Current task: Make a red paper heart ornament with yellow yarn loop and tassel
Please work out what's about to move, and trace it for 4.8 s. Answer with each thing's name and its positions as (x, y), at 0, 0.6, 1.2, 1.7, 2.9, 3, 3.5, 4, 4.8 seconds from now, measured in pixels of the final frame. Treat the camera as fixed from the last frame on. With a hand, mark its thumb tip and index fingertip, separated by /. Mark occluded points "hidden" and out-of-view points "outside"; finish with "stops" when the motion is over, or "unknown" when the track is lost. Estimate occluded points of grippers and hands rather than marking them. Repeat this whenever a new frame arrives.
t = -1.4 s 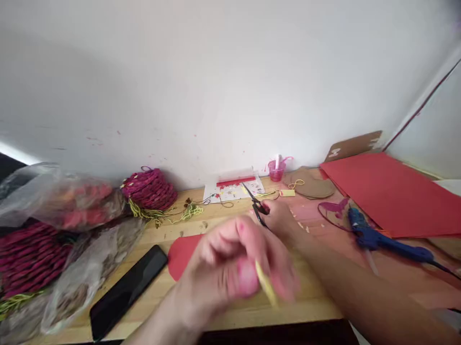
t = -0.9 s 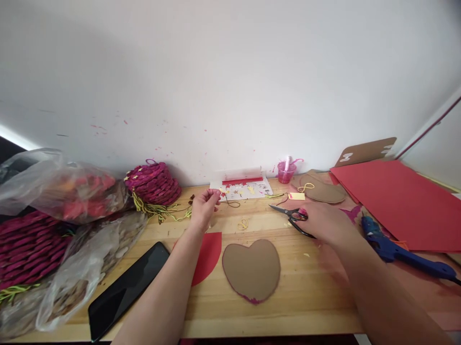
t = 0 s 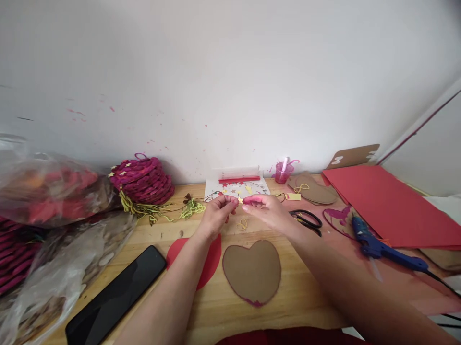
small yellow paper star: (241, 200) (248, 204) (246, 207) (251, 203) (251, 201) (251, 202) (248, 205) stops
left hand: (240, 200)/(237, 204) (252, 206)/(246, 208) (251, 208)/(244, 210) (254, 209)/(251, 209) (256, 207)/(252, 207) (255, 208)/(251, 207) (252, 208)/(248, 212) stops
right hand: (243, 206)/(242, 204) (249, 204)/(253, 207) (248, 207)/(250, 210) (253, 204)/(256, 207) (254, 205)/(258, 208) (255, 206)/(258, 209) (251, 206)/(253, 211) stops

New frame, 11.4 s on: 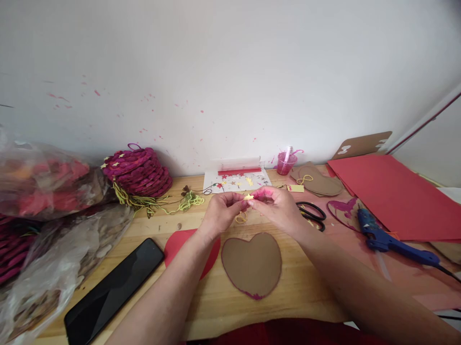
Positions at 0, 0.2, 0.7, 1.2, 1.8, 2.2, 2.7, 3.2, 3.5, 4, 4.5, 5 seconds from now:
small yellow paper star: (249, 196) (250, 197) (249, 198) (236, 180) (221, 177) (214, 176) stops
small yellow paper star: hidden hidden hidden hidden hidden hidden hidden (229, 175) (240, 188) (249, 194) (254, 199) (254, 197)
left hand: (252, 202)/(248, 203) (253, 202)/(250, 203) (246, 202)/(249, 202) (238, 204)/(242, 197) (241, 212)/(243, 208) (241, 212)/(243, 208) (242, 213)/(243, 208) (239, 206)/(242, 204) (240, 185)/(240, 194) (250, 195)/(245, 198) (254, 198)/(249, 202) (255, 199)/(250, 203)
right hand: (248, 201)/(249, 199) (248, 199)/(251, 200) (246, 199)/(252, 201) (233, 183)/(238, 180) (210, 177)/(215, 178) (219, 172)/(219, 174) (227, 185)/(222, 184) (230, 177)/(231, 175) (241, 190)/(244, 186) (254, 196)/(251, 191) (255, 198)/(256, 201) (257, 196)/(253, 196)

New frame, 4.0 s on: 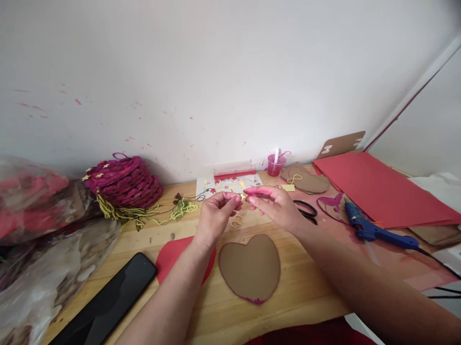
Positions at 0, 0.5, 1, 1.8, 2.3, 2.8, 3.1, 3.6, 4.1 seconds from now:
small yellow paper star: (243, 196) (248, 200) (248, 199) (248, 202) (248, 202) (253, 207) (250, 199) (247, 202) (250, 209)
left hand: (244, 196)/(239, 200) (248, 200)/(244, 204) (249, 200)/(245, 205) (250, 202)/(246, 207) (249, 203)/(246, 208) (256, 208)/(250, 213) (257, 207)/(251, 204) (250, 203)/(246, 207) (254, 212)/(249, 214)
right hand: (248, 198)/(244, 193) (249, 199)/(250, 203) (251, 197)/(247, 198) (250, 201)/(251, 203) (248, 204)/(249, 203) (253, 207)/(257, 212) (253, 200)/(257, 202) (248, 202)/(250, 204) (251, 210)/(253, 212)

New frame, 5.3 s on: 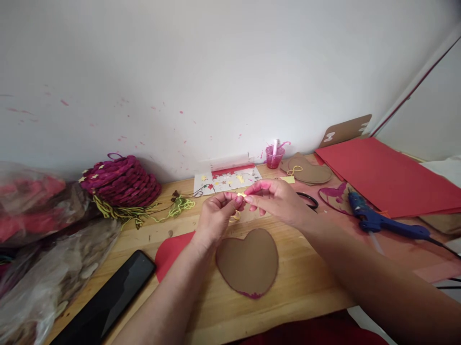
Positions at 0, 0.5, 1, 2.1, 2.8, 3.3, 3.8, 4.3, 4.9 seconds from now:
small yellow paper star: (241, 195) (245, 205) (243, 194) (242, 203) (241, 195) (239, 192) (242, 201) (243, 193) (240, 192)
left hand: (246, 197)/(242, 203) (251, 208)/(245, 211) (250, 199)/(245, 200) (244, 210)/(241, 210) (249, 201)/(241, 199) (243, 198)/(235, 199) (248, 205)/(242, 206) (250, 200)/(245, 200) (244, 195)/(239, 199)
right hand: (242, 199)/(245, 196) (248, 204)/(252, 209) (250, 198)/(251, 201) (247, 209)/(250, 206) (244, 196)/(247, 197) (243, 195)/(250, 191) (248, 205)/(250, 205) (247, 195)/(252, 197) (239, 200)/(244, 194)

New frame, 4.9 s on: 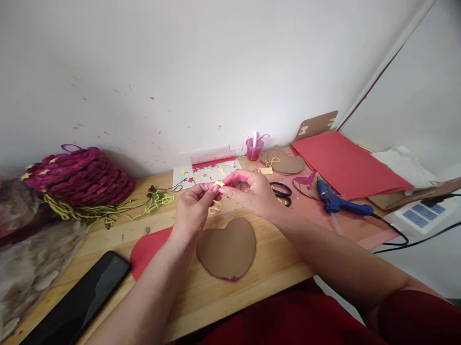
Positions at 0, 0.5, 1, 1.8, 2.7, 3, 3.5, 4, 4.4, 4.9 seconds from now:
right hand: (217, 191)/(223, 185) (223, 190)/(230, 193) (226, 186)/(230, 189) (222, 189)/(225, 187) (222, 189)/(229, 189) (224, 190)/(229, 192) (219, 192)/(227, 187) (219, 189)/(228, 189) (221, 187)/(224, 184) (219, 188)/(223, 186)

